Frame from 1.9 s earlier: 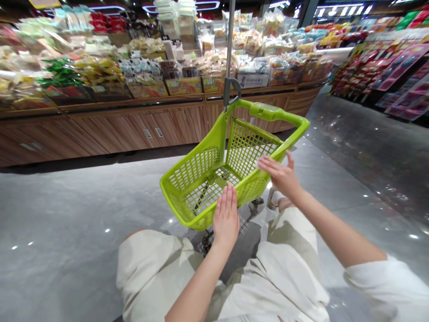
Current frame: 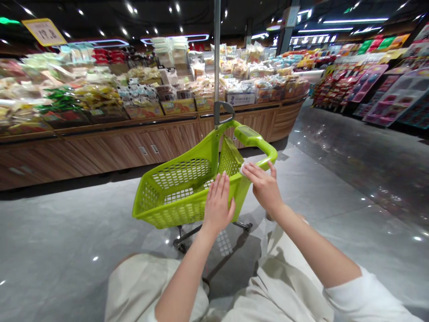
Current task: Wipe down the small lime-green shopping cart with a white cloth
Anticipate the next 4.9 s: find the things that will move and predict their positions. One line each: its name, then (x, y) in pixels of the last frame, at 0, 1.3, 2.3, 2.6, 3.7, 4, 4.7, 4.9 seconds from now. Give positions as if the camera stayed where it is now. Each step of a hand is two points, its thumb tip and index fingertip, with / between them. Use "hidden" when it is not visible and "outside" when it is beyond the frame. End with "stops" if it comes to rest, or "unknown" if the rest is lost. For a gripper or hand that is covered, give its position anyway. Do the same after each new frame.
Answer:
small white cloth: (244, 169) (246, 169) (243, 171) (273, 156) (266, 163) (262, 166) (262, 164) (259, 166)
left hand: (225, 200)/(222, 179) (242, 195)/(235, 172) (248, 197)/(241, 174) (254, 197)/(244, 173) stops
right hand: (256, 179)/(241, 169) (258, 177)/(241, 171) (253, 184)/(238, 174) (280, 172)/(263, 158) (269, 174)/(261, 164) (266, 176)/(257, 166) (266, 180)/(259, 164) (264, 183)/(255, 167)

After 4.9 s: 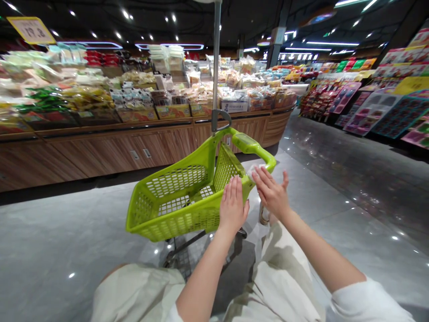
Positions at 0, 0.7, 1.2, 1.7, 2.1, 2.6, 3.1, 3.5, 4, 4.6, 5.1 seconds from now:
small white cloth: (253, 172) (248, 172) (244, 175) (243, 175) (244, 175) (255, 173) (250, 176) (271, 163) (265, 166) (240, 181) (244, 179)
left hand: (247, 200)/(241, 178) (249, 200)/(241, 178) (248, 201)/(241, 179) (247, 201)/(240, 179) (248, 203)/(240, 180) (250, 205)/(240, 182) (250, 208)/(239, 184) stops
right hand: (258, 187)/(250, 172) (254, 183)/(246, 172) (251, 189)/(242, 177) (250, 187)/(241, 178) (247, 184)/(240, 176) (255, 182)/(248, 174) (253, 185)/(245, 177) (275, 173)/(265, 167) (268, 173)/(259, 170) (244, 189)/(237, 183) (248, 192)/(240, 181)

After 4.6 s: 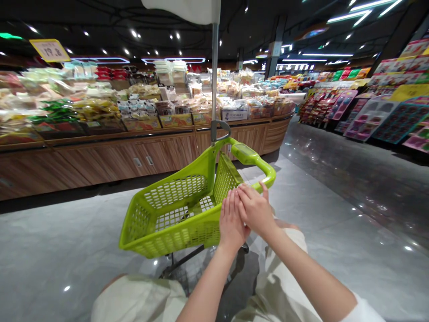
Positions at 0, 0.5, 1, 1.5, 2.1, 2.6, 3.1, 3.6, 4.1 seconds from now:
small white cloth: (240, 188) (244, 186) (243, 183) (265, 174) (261, 176) (265, 174) (265, 173) (255, 182) (263, 180)
right hand: (244, 195)/(237, 189) (249, 198)/(241, 187) (249, 195)/(240, 185) (267, 186)/(257, 176) (263, 186)/(254, 178) (267, 180)/(258, 178) (272, 178)/(262, 175) (261, 187)/(250, 186) (267, 185)/(257, 182)

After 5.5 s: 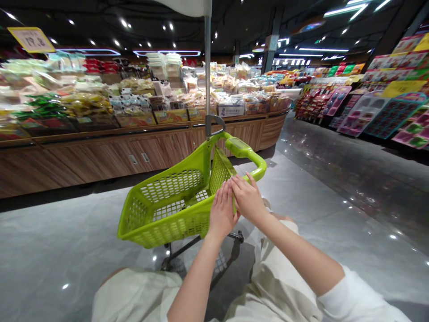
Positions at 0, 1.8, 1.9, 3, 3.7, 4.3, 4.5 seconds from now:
small lime-green shopping cart: (194, 191) (189, 175) (189, 178) (183, 173) stops
small white cloth: (233, 180) (174, 198) (169, 199) (191, 181) (184, 184) (204, 170) (191, 181)
right hand: (234, 192)/(226, 183) (176, 206)/(173, 202) (173, 210)/(166, 203) (201, 191)/(188, 182) (197, 197)/(183, 186) (207, 186)/(196, 173) (199, 196)/(188, 179)

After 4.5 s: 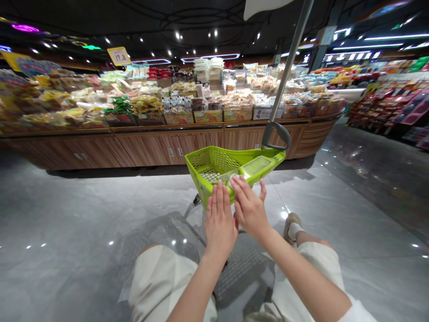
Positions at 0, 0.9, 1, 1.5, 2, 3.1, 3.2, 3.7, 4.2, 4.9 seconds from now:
small white cloth: (233, 181) (230, 185) (233, 182) (249, 172) (230, 183) (226, 185) (231, 183) (245, 175) (239, 177) (246, 173)
right hand: (239, 197)/(231, 179) (243, 202)/(233, 181) (243, 201)/(231, 183) (249, 192)/(239, 175) (243, 197)/(232, 180) (238, 201)/(229, 184) (240, 199)/(229, 184) (245, 192)/(236, 178) (244, 194)/(235, 178) (246, 191)/(235, 176)

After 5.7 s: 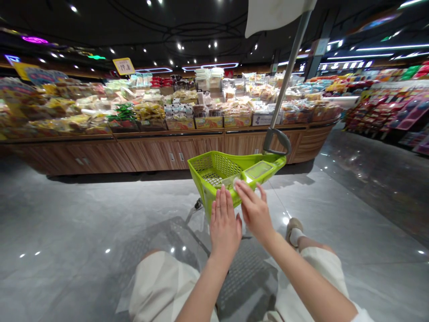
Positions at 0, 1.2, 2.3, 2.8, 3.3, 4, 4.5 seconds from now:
small white cloth: (237, 183) (231, 187) (233, 187) (240, 181) (252, 177) (249, 177) (232, 189)

